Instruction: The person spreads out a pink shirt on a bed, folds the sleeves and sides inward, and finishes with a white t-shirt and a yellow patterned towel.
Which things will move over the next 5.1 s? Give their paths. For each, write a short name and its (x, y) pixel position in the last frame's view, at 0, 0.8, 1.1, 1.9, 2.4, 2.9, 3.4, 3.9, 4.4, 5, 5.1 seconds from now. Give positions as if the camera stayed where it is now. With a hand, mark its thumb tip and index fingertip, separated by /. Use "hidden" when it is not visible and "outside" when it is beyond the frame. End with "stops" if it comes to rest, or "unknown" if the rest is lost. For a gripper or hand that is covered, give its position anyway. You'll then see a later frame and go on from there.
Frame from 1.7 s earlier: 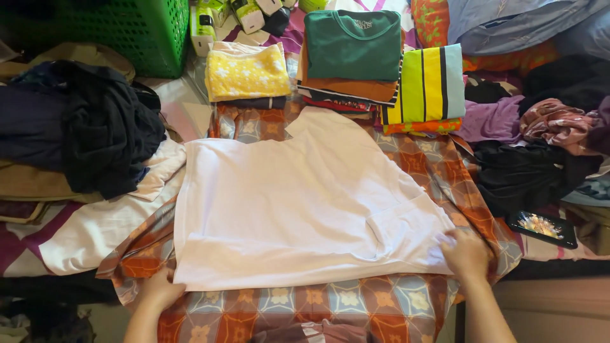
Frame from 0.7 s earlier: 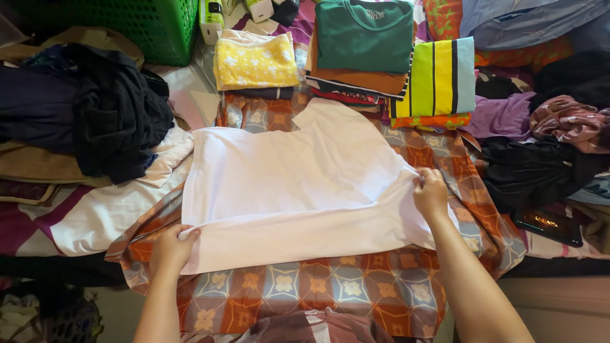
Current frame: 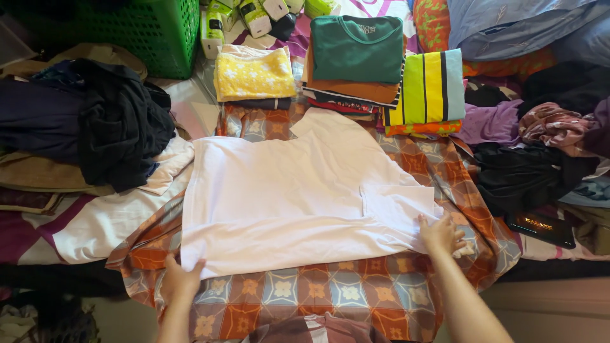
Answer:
pale pink t-shirt: (307, 202) (305, 205) (312, 205) (308, 196) (310, 198) (312, 209) (316, 217) (310, 222) (309, 207) (309, 228) (308, 228)
left hand: (203, 262)/(172, 254) (196, 245)/(176, 225) (229, 208)/(222, 187) (263, 193)/(266, 152) (264, 188)/(260, 150) (295, 197)/(294, 190) (296, 213)/(300, 210) (243, 193)/(250, 190) (196, 154)/(200, 153) (181, 245)/(188, 236) (182, 234)/(183, 227)
right hand: (420, 219)/(447, 216) (411, 195)/(430, 173) (358, 221)/(384, 202) (347, 225)/(372, 207) (348, 221)/(374, 203) (349, 220)/(376, 200) (316, 214)/(304, 186) (367, 165)/(368, 169) (429, 131)/(428, 128) (420, 220)/(411, 207) (407, 200)/(406, 187)

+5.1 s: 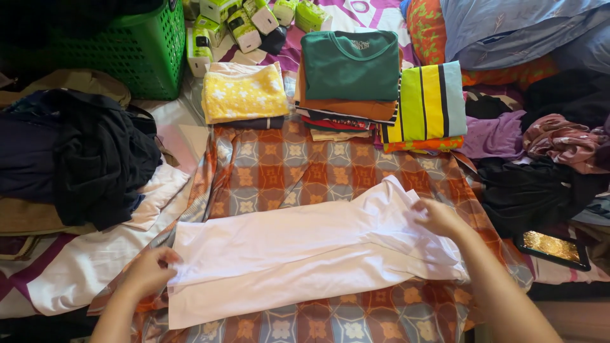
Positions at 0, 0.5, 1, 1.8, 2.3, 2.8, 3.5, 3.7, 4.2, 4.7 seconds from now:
pale pink t-shirt: (310, 257) (317, 253) (330, 223) (317, 225) (323, 224) (329, 223) (327, 220) stops
left hand: (175, 270)/(177, 260) (201, 227)/(190, 230) (217, 198)/(190, 190) (195, 240)/(183, 227) (233, 256)/(230, 233) (234, 255)/(231, 233) (224, 239)/(198, 222) (222, 229)/(198, 226) (212, 251)/(203, 247) (192, 255)/(190, 261)
right hand: (414, 223)/(413, 208) (395, 191)/(403, 198) (455, 183)/(478, 183) (426, 247)/(424, 235) (415, 197)/(415, 173) (448, 167)/(450, 167) (405, 237)/(416, 220) (403, 246)/(410, 226) (399, 253)/(401, 232) (398, 253)/(401, 231)

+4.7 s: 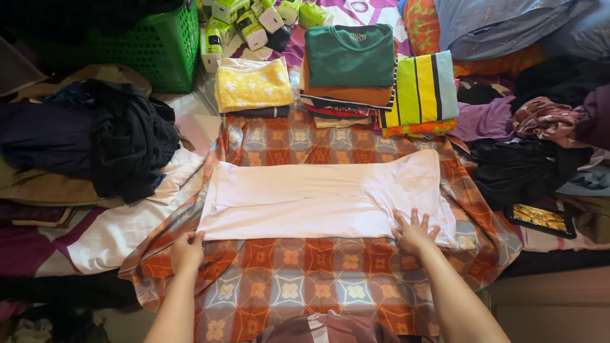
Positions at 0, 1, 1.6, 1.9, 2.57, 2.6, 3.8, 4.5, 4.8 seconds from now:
pale pink t-shirt: (324, 200) (326, 200) (322, 200) (321, 201) (323, 211) (322, 210) (360, 202) (365, 207) (370, 207)
left hand: (203, 232)/(200, 238) (208, 211)/(205, 212) (203, 217)/(209, 223) (204, 217)/(203, 223) (220, 229)/(211, 232) (221, 227)/(212, 232) (333, 184)/(324, 167) (308, 232)/(292, 219) (305, 225)/(304, 212)
right hand: (393, 232)/(395, 212) (392, 234)/(395, 214) (413, 233)/(416, 229) (432, 229)/(434, 225) (386, 234)/(392, 214) (384, 234)/(390, 214) (385, 237)/(388, 213) (390, 238)/(389, 212) (328, 258)/(321, 214)

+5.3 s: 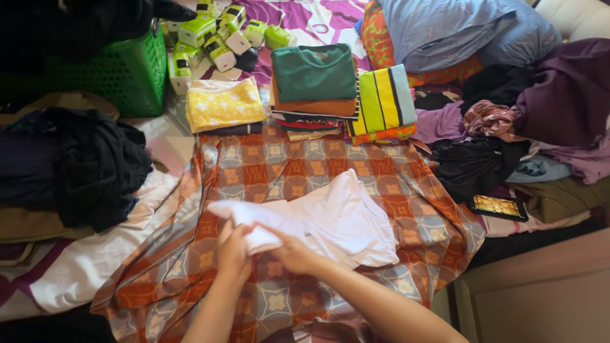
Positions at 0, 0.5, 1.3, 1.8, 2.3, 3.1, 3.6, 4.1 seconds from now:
pale pink t-shirt: (319, 224) (352, 221) (298, 201) (311, 231) (304, 235) (310, 236) (313, 233) (300, 236)
left hand: (250, 226)/(247, 208) (321, 242)/(317, 234) (300, 179)/(301, 174) (299, 288)/(311, 272) (278, 240)/(255, 233) (272, 248)/(256, 245) (277, 237)/(279, 243) (254, 230)/(260, 224)
right hand: (272, 247)/(262, 226) (404, 239)/(418, 235) (347, 184)/(325, 187) (371, 231)/(379, 232) (334, 215)/(350, 207) (348, 229)/(361, 214) (346, 231)/(345, 233) (339, 230)/(336, 225)

